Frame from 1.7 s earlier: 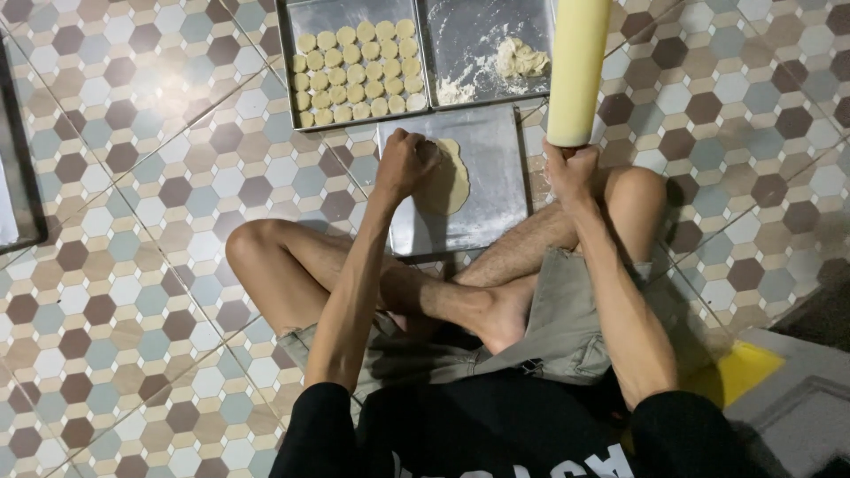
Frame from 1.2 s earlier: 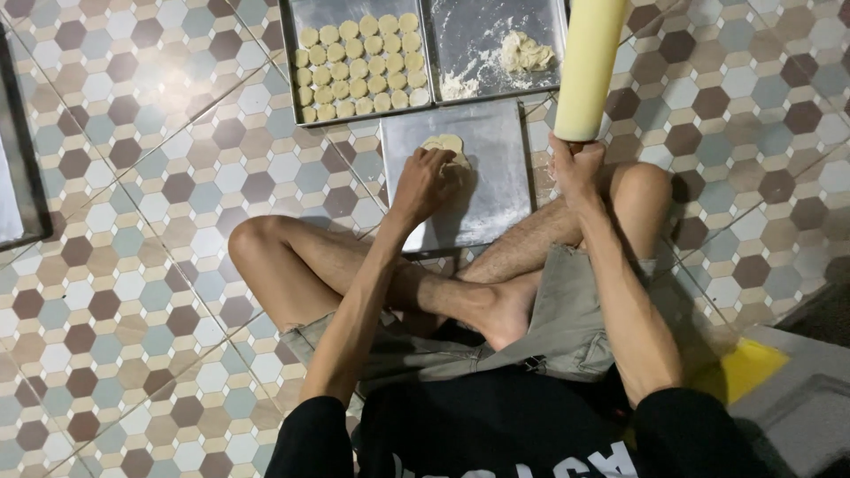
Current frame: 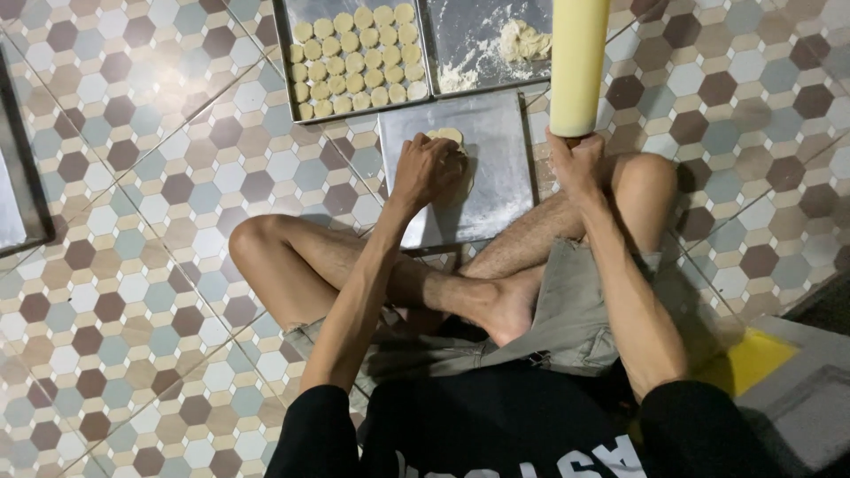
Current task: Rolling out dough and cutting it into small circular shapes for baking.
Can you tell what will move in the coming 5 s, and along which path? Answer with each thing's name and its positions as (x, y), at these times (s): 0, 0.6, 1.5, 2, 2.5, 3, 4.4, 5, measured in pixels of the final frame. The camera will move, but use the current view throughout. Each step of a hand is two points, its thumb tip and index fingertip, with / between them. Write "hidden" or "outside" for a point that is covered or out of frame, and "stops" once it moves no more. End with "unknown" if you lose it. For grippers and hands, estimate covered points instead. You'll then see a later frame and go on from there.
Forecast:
pale yellow rolling pin: (579, 53) (449, 164) (439, 167) (439, 163) (439, 164) (439, 165) (612, 37) (617, 38)
left hand: (453, 173)/(454, 147) (357, 175)/(347, 133) (358, 178)/(350, 181) (356, 170)/(349, 170) (358, 168)/(350, 175) (357, 167)/(348, 173) (457, 171)/(459, 164) (452, 171)/(450, 148)
right hand: (547, 124)/(553, 147) (535, 176)/(544, 177) (526, 164)/(536, 165) (523, 162)/(532, 163) (525, 163)/(533, 161) (524, 160)/(534, 162) (574, 108)/(573, 134) (575, 108)/(575, 131)

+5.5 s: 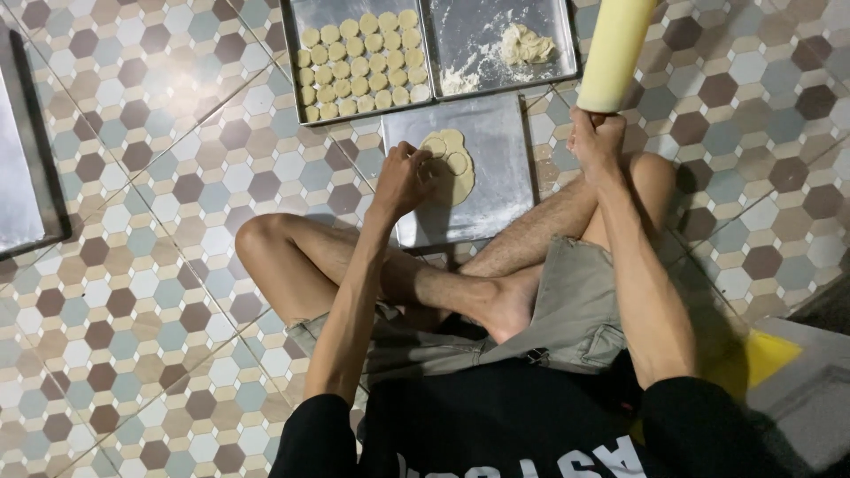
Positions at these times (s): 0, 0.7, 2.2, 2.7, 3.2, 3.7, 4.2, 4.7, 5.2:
pale yellow rolling pin: (618, 40) (622, 36) (578, 46) (427, 153) (411, 181) (414, 170) (414, 173) (412, 166) (414, 173)
small round metal cutter: (432, 167) (432, 167) (432, 175) (419, 184) hidden hidden hidden hidden hidden
left hand: (434, 181)/(431, 157) (437, 181)/(428, 151) (439, 188)/(430, 163) (348, 174)/(342, 167) (338, 186)/(333, 186) (341, 180)/(329, 176) (339, 182)/(327, 182) (338, 177)/(325, 174) (341, 186)/(328, 181)
right hand: (576, 105)/(578, 133) (576, 107)/(580, 133) (554, 125)/(565, 143) (508, 181)/(517, 184) (496, 182)/(509, 183) (498, 168)/(511, 172) (499, 170)/(511, 175) (497, 162)/(508, 166) (496, 168)/(507, 174)

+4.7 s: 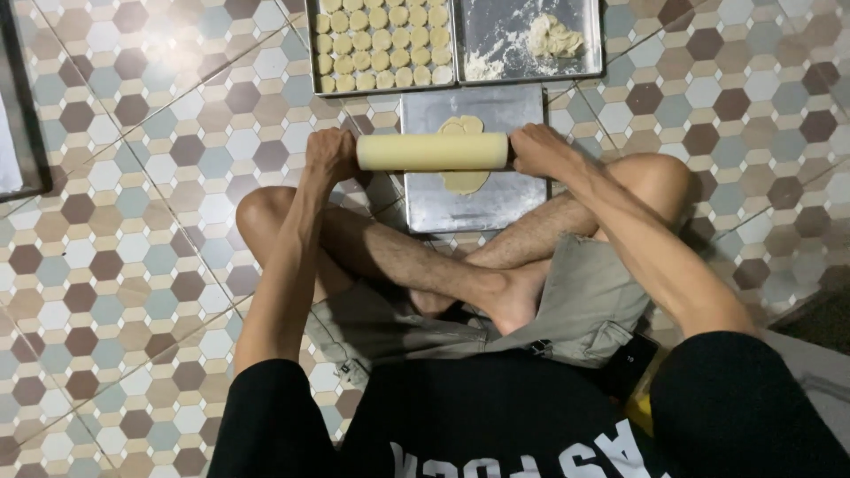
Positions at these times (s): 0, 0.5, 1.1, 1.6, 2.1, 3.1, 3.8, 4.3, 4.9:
pale yellow rolling pin: (433, 151) (434, 158) (438, 159) (437, 159) (437, 160) (436, 155) (437, 161) (439, 166) (439, 168)
left hand: (354, 156)/(341, 151) (358, 165)/(345, 158) (362, 161)/(350, 156) (360, 159)/(349, 159) (359, 162)/(350, 162) (359, 160)/(348, 157) (363, 168)/(349, 167) (361, 171)/(347, 167) (365, 180)/(347, 172)
right hand: (519, 155)/(530, 161) (518, 161)/(530, 168) (521, 160)/(532, 165) (521, 162)/(532, 164) (521, 163)/(533, 167) (521, 154)/(532, 159) (524, 162)/(535, 166) (525, 172)/(536, 176) (524, 172)/(535, 178)

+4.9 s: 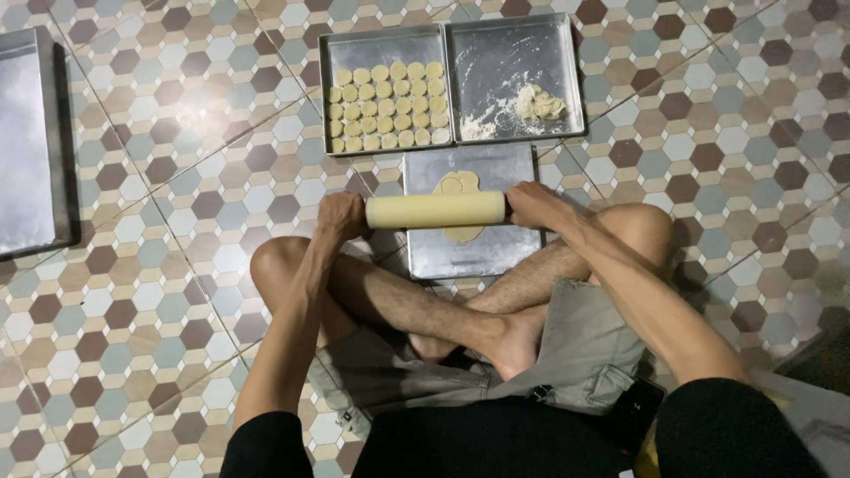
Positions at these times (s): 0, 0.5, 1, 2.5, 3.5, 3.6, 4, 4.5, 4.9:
pale yellow rolling pin: (436, 210) (435, 204) (434, 210) (592, 111) (593, 115) (592, 117) (592, 117) (460, 200) (450, 230)
small round metal cutter: hidden hidden hidden (444, 204) (466, 225) (467, 225) (467, 225) (466, 226) hidden
left hand: (366, 222)/(349, 215) (365, 217)/(349, 208) (365, 222)/(348, 211) (439, 217)/(436, 193) (467, 239)/(461, 212) (465, 238)/(460, 212) (465, 238)/(460, 211) (386, 222)/(380, 219) (364, 234)/(364, 209)
right hand: (516, 212)/(527, 217) (516, 207)/(526, 210) (516, 212)/(527, 214) (557, 193)/(555, 216) (557, 190)/(558, 217) (557, 191)/(558, 220) (557, 191)/(560, 220) (531, 234)/(542, 240) (533, 242)/(541, 242)

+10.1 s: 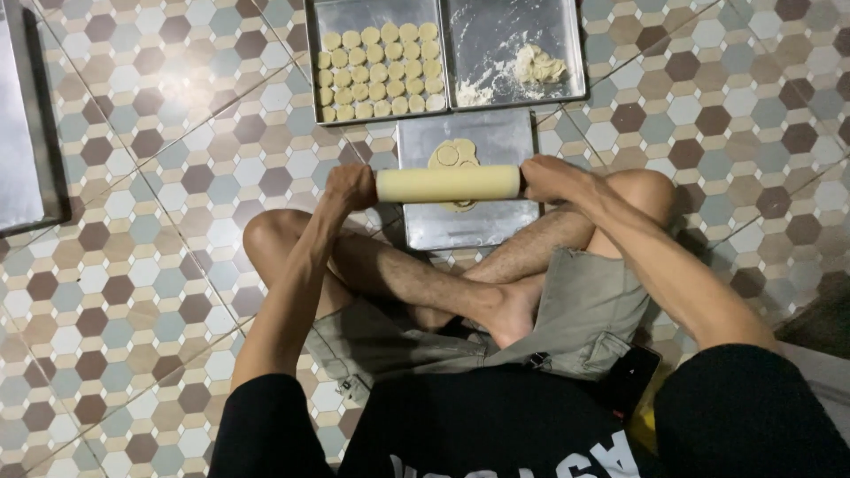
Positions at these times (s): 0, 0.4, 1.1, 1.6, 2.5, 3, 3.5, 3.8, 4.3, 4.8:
pale yellow rolling pin: (448, 185) (451, 198) (450, 188) (452, 190) (452, 196) (466, 188) (674, 9) (665, 36) (653, 51) (643, 57)
left hand: (370, 192)/(362, 190) (375, 208)/(363, 204) (372, 192)/(362, 191) (374, 197)/(364, 195) (376, 203)/(365, 200) (377, 182)/(367, 159) (453, 193)/(449, 176) (466, 205)/(460, 181) (474, 207)/(467, 185) (472, 209)/(467, 185)
right hand: (531, 197)/(541, 192) (536, 203)/(545, 202) (533, 196)/(540, 193) (535, 200)/(544, 196) (540, 200)/(545, 198) (547, 205)/(553, 203) (656, 111)/(657, 122) (657, 123)/(660, 133) (648, 131)/(659, 138) (642, 135)/(648, 142)

